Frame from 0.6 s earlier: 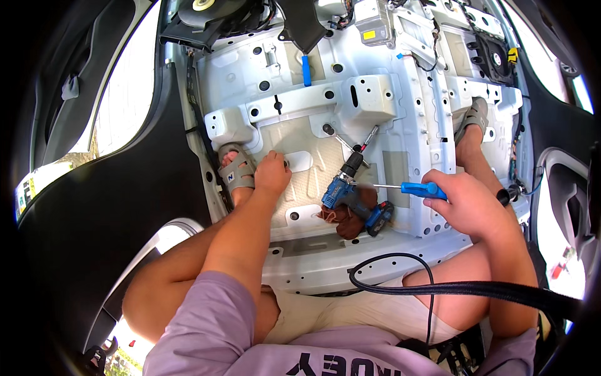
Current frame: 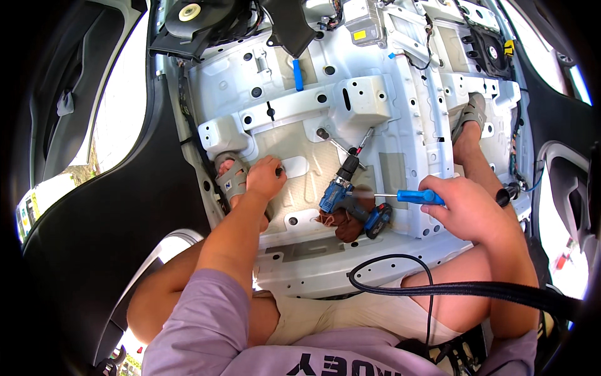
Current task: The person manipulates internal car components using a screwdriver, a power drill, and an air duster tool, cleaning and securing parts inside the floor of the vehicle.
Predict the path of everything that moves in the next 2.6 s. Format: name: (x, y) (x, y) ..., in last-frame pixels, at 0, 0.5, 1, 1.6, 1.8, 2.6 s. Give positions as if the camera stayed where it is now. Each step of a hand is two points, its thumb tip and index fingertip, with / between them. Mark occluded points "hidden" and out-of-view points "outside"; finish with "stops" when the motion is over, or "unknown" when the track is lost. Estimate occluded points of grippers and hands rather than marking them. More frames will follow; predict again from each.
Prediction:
blue air duster gun: (423, 197) (405, 207) (349, 167) stops
blue-handled screwdriver-style pry tool: (298, 72) (298, 72) (298, 72) (305, 104) (311, 191) (303, 191)
left hand: (282, 173)/(278, 168) (280, 169)/(276, 166) (223, 145)/(200, 122) (225, 146)/(201, 121) (238, 158)/(226, 131) (265, 173)/(264, 168)
right hand: (425, 207)/(428, 195) (413, 213)/(414, 202) (310, 89)/(309, 78) (305, 111)/(312, 105) (319, 198)/(318, 185) (311, 204)/(309, 185)

